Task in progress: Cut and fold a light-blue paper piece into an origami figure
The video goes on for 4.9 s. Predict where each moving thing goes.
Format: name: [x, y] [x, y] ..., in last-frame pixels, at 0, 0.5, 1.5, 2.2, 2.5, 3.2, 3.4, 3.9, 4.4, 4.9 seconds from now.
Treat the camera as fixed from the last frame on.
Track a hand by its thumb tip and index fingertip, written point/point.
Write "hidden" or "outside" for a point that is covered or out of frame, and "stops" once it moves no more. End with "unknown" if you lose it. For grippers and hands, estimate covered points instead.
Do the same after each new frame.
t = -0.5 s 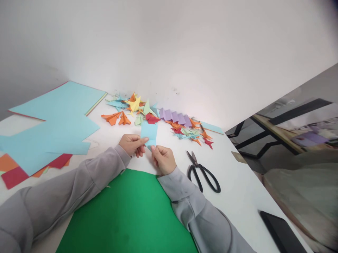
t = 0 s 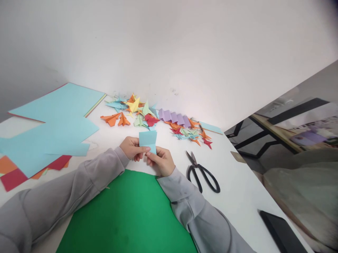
small light-blue folded paper: [148, 141] [147, 137] [147, 135] [147, 131] [150, 142] [151, 139] stops
left hand: [154, 149]/[144, 152] [151, 140]/[144, 150] [146, 132]/[141, 147] [143, 136]/[141, 136] [145, 137]/[144, 136] [149, 143]/[147, 137] [151, 150]/[148, 133] [151, 148]/[147, 138] stops
right hand: [146, 152]/[148, 158] [147, 149]/[155, 163] [147, 149]/[151, 164] [151, 145]/[150, 156] [150, 148]/[156, 149] [150, 146]/[152, 146] [152, 145]/[157, 140] [151, 145]/[153, 148] stops

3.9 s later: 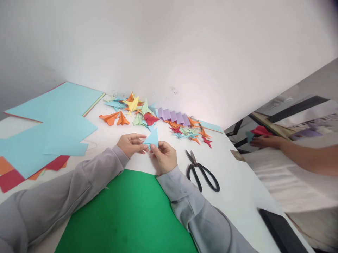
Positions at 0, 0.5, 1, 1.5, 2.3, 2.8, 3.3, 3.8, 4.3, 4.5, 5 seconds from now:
left hand: [150, 148]/[146, 137] [150, 147]/[146, 139] [150, 149]/[147, 139] [150, 146]/[146, 141] [152, 151]/[147, 140] [151, 153]/[146, 143] [151, 154]/[147, 150] [151, 149]/[146, 146] [150, 147]/[143, 145] [150, 146]/[140, 144] [151, 147]/[143, 146]
right hand: [150, 144]/[152, 147] [150, 145]/[152, 147] [150, 145]/[152, 149] [150, 145]/[152, 148] [149, 146]/[151, 149] [148, 148]/[151, 151] [147, 149]/[150, 152] [147, 146]/[150, 155] [147, 145]/[149, 153] stops

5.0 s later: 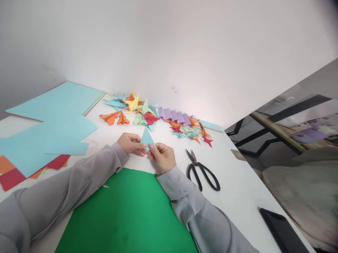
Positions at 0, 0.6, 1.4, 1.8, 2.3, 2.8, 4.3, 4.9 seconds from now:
right hand: [148, 144]/[148, 152] [149, 143]/[150, 153] [147, 143]/[150, 152] [150, 142]/[150, 151] [152, 141]/[154, 151] [152, 143]/[152, 155] [148, 146]/[153, 158] [146, 148]/[147, 155]

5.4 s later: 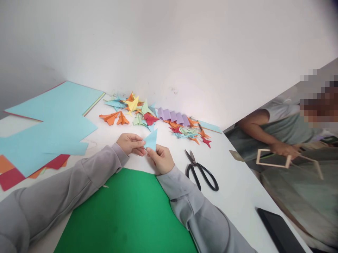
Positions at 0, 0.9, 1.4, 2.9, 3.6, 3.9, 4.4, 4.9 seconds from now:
left hand: [150, 143]/[143, 142] [147, 137]/[142, 143] [149, 139]/[146, 141] [149, 142]/[144, 145] [147, 138]/[144, 143] stops

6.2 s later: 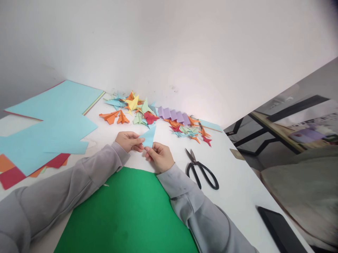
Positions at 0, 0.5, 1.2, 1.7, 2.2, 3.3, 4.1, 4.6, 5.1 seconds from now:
small light-blue folded paper: [148, 136] [148, 136] [150, 138] [153, 139] [155, 144] [149, 147] [144, 155] [148, 145] [146, 136]
left hand: [148, 140]/[141, 139] [147, 139]/[140, 138] [151, 143]/[144, 143] [150, 139]/[146, 143] [152, 147]/[147, 148] [152, 147]/[141, 148] [147, 139]/[139, 150] [148, 136]/[145, 141] [148, 135]/[147, 137]
right hand: [144, 147]/[147, 154] [145, 146]/[152, 154] [145, 147]/[144, 154] [144, 146]/[146, 153] [143, 150]/[149, 157] [145, 151]/[145, 157] [142, 155]/[143, 163] [152, 140]/[146, 152] [150, 143]/[146, 140]

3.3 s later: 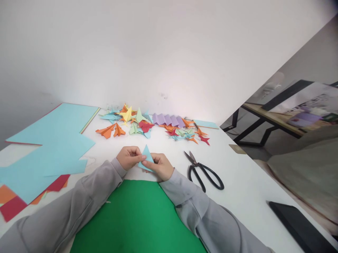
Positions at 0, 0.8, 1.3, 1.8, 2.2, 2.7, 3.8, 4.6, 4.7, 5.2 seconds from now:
small light-blue folded paper: [146, 157] [142, 166] [145, 155] [142, 146] [142, 147] [146, 154] [148, 152] [151, 157] [150, 158] [151, 162]
left hand: [148, 157]/[139, 159] [144, 149]/[137, 162] [143, 146]/[142, 151] [143, 146]/[144, 147] [144, 147]/[145, 148] [146, 149]/[147, 152] [148, 155]/[148, 145] [145, 154]/[148, 144] [144, 149]/[146, 145] [149, 155]/[150, 152]
right hand: [142, 162]/[144, 167] [140, 167]/[143, 174] [148, 150]/[144, 162] [146, 153]/[143, 150] [144, 154]/[144, 152] [145, 152]/[148, 156] [151, 153]/[151, 147] [150, 155]/[150, 155] [150, 157]/[149, 155] [149, 157]/[150, 152]

